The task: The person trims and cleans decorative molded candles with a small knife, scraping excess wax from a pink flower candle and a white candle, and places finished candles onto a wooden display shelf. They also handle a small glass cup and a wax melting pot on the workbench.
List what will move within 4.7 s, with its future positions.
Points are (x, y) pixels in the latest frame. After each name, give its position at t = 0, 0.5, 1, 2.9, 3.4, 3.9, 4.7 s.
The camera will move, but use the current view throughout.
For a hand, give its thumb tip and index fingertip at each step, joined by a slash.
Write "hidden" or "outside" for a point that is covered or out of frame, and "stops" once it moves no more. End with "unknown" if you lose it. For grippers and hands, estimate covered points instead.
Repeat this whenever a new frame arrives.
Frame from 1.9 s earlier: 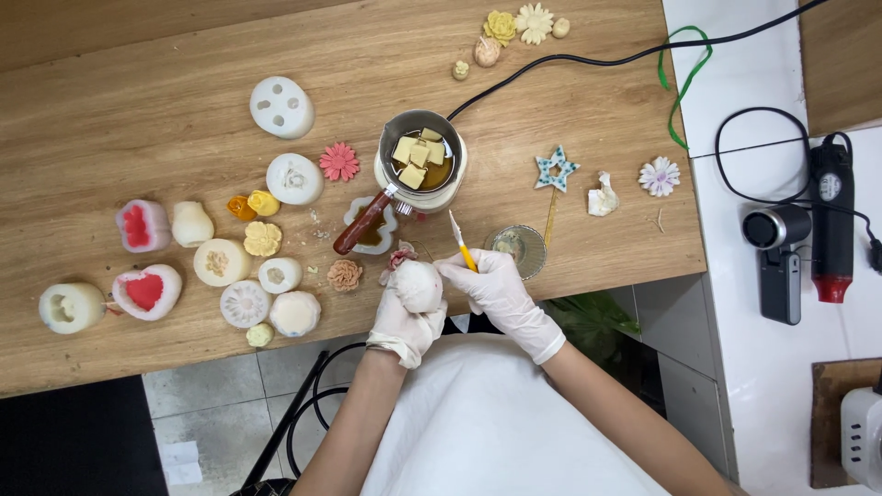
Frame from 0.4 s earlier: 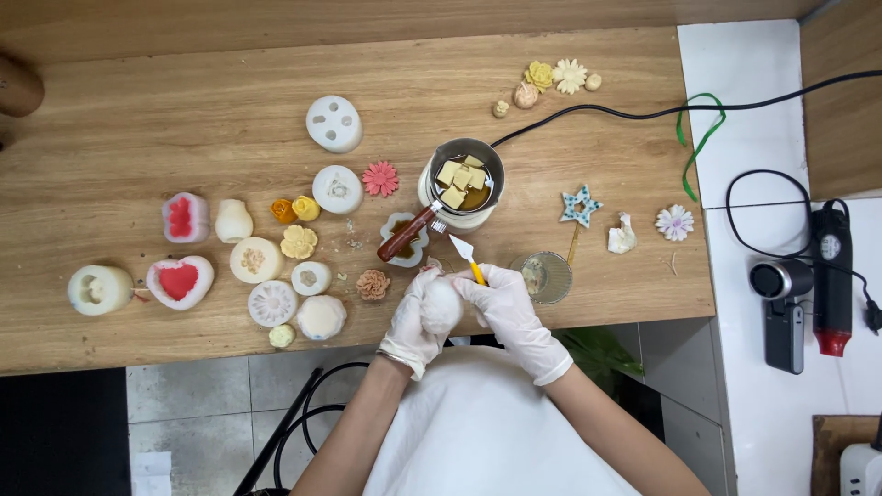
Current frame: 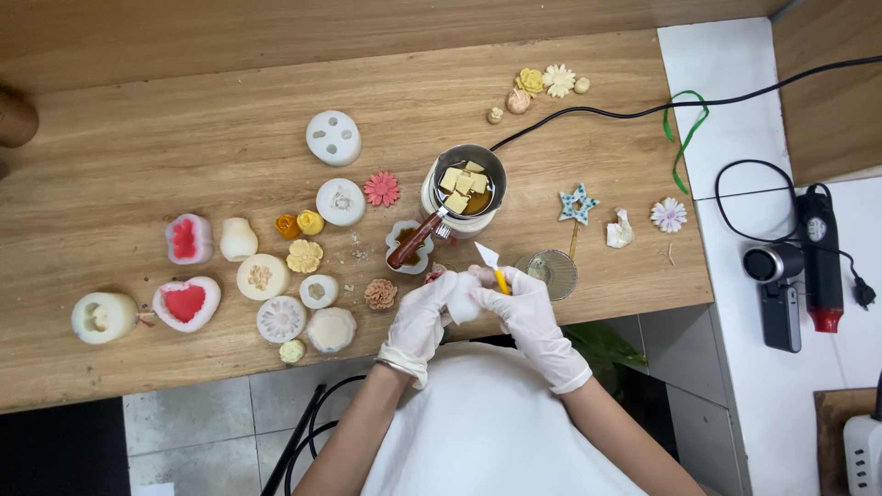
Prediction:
yellow-handled craft knife: (500, 280) (502, 297) (507, 297) outside outside outside (587, 260)
small white silicone mold: (464, 296) (463, 312) (465, 319) outside outside hidden hidden
green flower candle: hidden (441, 313) hidden hidden hidden (474, 298) (457, 315)
pink-stained crumpled tissue: (436, 273) (436, 273) (436, 273) (436, 273) (436, 273) (436, 273) (472, 262)
left hand: (445, 280)/(459, 279) (430, 274)/(459, 297) (463, 306)/(478, 307) unknown
right hand: (477, 289)/(476, 276) (482, 297)/(482, 288) (497, 287)/(479, 295) outside outside unknown

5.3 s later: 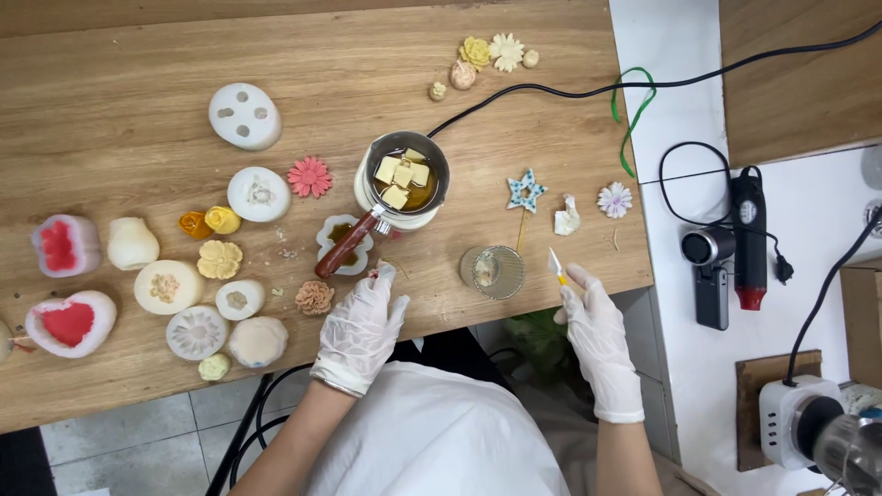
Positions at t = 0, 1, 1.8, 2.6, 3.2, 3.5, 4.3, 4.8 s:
yellow-handled craft knife: (564, 282) (562, 220) (424, 289) (371, 278) (367, 282) (381, 295) (497, 314) (569, 281)
ribbed glass cup: (492, 271) (535, 262) (526, 259) stops
blue and white star candle: (525, 190) (549, 217) stops
white mold filled with amber wax: (345, 244) (345, 244) (345, 244) (328, 238) (320, 247) (329, 266) (433, 288) (497, 255)
left hand: (404, 301)/(390, 268) (543, 283)/(504, 236) (316, 277)/(281, 196) (326, 272)/(313, 195) (319, 282)/(307, 201) (335, 288)/(321, 221) (433, 318)/(416, 240) (501, 295)/(484, 206)
right hand: (565, 288)/(567, 271) (557, 226)/(566, 195) (408, 275)/(393, 258) (359, 272)/(353, 234) (354, 281)/(341, 242) (364, 297)/(355, 254) (481, 313)/(460, 275) (558, 282)/(525, 240)

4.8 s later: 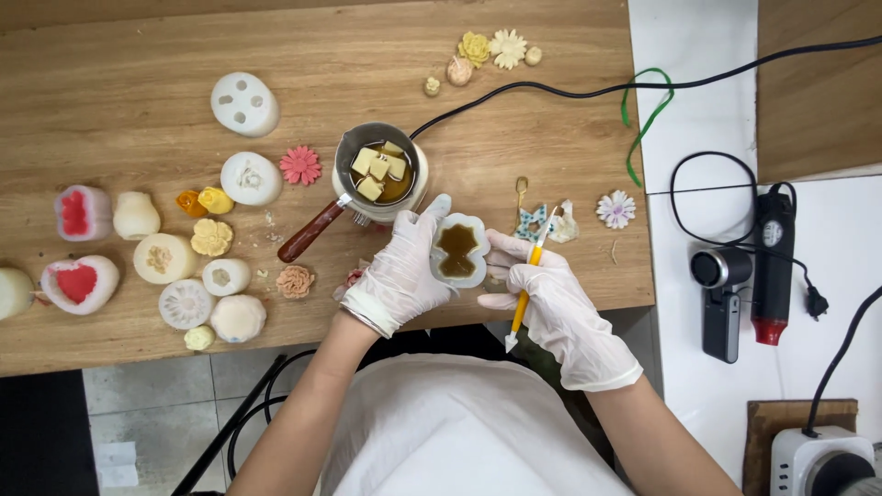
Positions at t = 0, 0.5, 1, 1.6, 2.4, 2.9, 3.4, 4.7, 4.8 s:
yellow-handled craft knife: (528, 282) (579, 200) (596, 135) (621, 157) (411, 232) (424, 230) (381, 208) (422, 217) (408, 217)
white mold filled with amber wax: (458, 249) (507, 173) (540, 116) stops
cream electric hot plate: (379, 189) (379, 189) (379, 189) (379, 189) (379, 189) (379, 189) (379, 189) (402, 129) (404, 137)
left hand: (456, 291)/(442, 197) (508, 214)/(493, 119) (543, 150)/(527, 70) (514, 199)/(495, 142) (304, 342)/(299, 324) (282, 339)/(278, 321) (313, 296)/(295, 265) (411, 177)/(357, 116) (383, 187)/(342, 134)
right hand: (513, 282)/(489, 236) (566, 194)/(540, 159) (583, 129)/(561, 105) (609, 157)/(609, 146) (414, 242)/(412, 235) (419, 228)/(422, 231) (386, 229)/(384, 227) (425, 227)/(426, 209) (414, 226)/(411, 208)

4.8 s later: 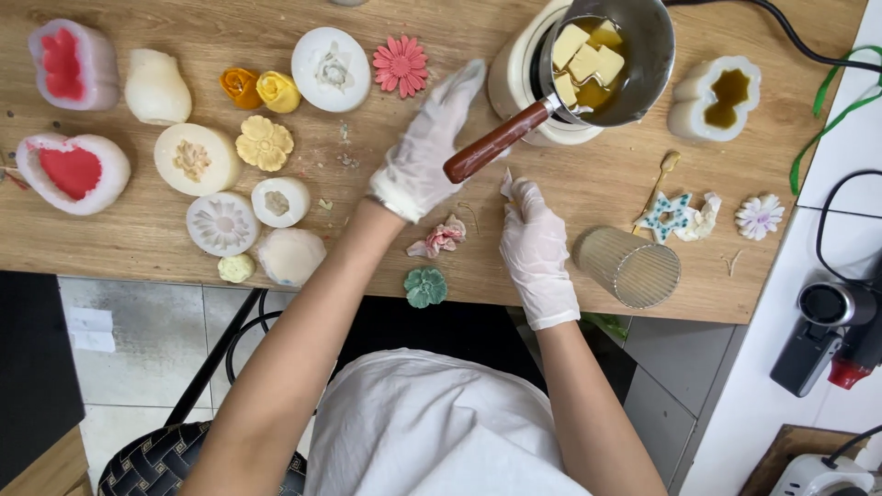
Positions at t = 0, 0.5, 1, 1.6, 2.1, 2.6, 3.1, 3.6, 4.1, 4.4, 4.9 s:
yellow-handled craft knife: (509, 193) (448, 177) (478, 171) (453, 170) (451, 204) (485, 218) (546, 245) (484, 232) (474, 226) (456, 228) (464, 227)
pink-stained crumpled tissue: (440, 238) (440, 238) (440, 238) (440, 238) (440, 238) (446, 238) (437, 245) (428, 252) stops
left hand: (501, 153)/(474, 64) (295, 268)/(288, 257) (270, 284)/(266, 269) (272, 295)/(267, 279) (343, 307)/(341, 285) (436, 273)/(428, 252) (458, 195)/(457, 189) (479, 216)/(459, 208) (433, 162)/(418, 150) (460, 142)/(451, 120) (416, 255)/(416, 249)
right hand: (515, 207)/(516, 183) (457, 187)/(453, 173) (485, 181)/(483, 170) (468, 180)/(457, 168) (463, 207)/(454, 197) (488, 226)/(487, 213) (545, 261)/(551, 240) (490, 251)/(488, 231) (477, 242)/(476, 221) (467, 245)/(462, 226) (472, 239)/(469, 223)

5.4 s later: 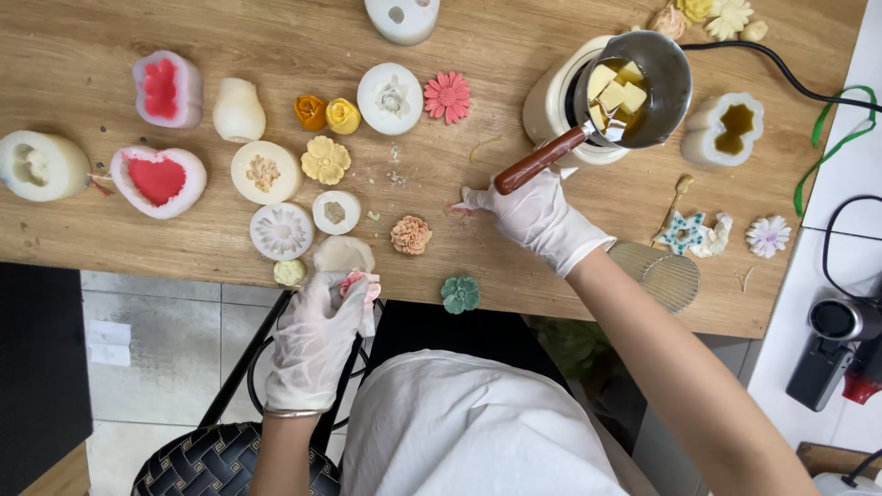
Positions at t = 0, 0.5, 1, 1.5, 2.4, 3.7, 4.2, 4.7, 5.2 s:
yellow-handled craft knife: (504, 197) (488, 214) (514, 209) (552, 224) (541, 212) (506, 267) (518, 236) (436, 159) (447, 151)
pink-stained crumpled tissue: (362, 289) (357, 308) (364, 304) (359, 306) (378, 307) (519, 175) stops
peach flower candle: (409, 234) (409, 234) (409, 234) (409, 234) (409, 234) (409, 234) (409, 234) (420, 237) (415, 297)
left hand: (367, 285)/(365, 284) (360, 304)/(364, 300) (363, 306)/(361, 295) (360, 300)/(364, 299) (381, 305)/(381, 302) (426, 228)/(430, 211) (473, 320)/(441, 261) (443, 259)/(409, 210) (435, 307)/(397, 262)
right hand: (469, 198)/(484, 203) (473, 216)/(468, 214) (486, 214)/(504, 220) (525, 224)/(509, 213) (508, 226)/(510, 218) (511, 291)/(510, 259) (521, 252)/(522, 228) (446, 169)/(437, 156) (425, 167)/(427, 164)

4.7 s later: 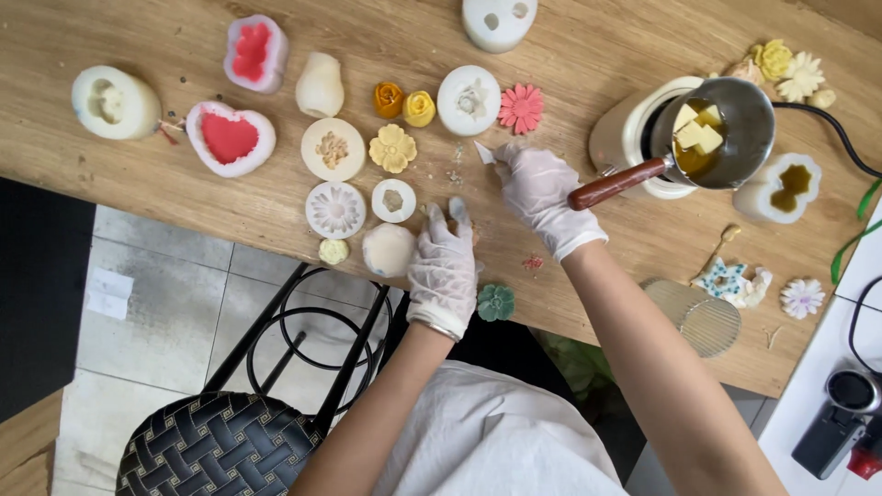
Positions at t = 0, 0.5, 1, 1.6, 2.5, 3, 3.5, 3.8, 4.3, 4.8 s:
yellow-handled craft knife: (493, 158) (505, 153) (490, 148) (482, 170) (457, 182) (480, 154) (482, 135) (521, 189) (507, 195) (502, 164)
peach flower candle: (460, 231) (451, 289) (406, 302) (384, 305) (380, 303) (386, 306) (392, 307) (391, 312) (400, 312) (404, 316)
left hand: (476, 259)/(455, 204) (467, 303)/(438, 251) (429, 312)/(399, 264) (409, 315)/(377, 266) (407, 316)/(374, 265) (409, 316)/(381, 269) (415, 319)/(386, 270) (413, 321)/(387, 277) (421, 327)/(397, 278) (424, 328)/(400, 283)
right hand: (501, 170)/(495, 156) (480, 165)/(482, 162) (459, 162)/(483, 157) (464, 190)/(458, 188) (449, 213)/(458, 207) (469, 173)/(482, 176) (456, 150)/(471, 147) (500, 210)/(492, 212) (497, 198)/(488, 190) (473, 182)/(474, 180)

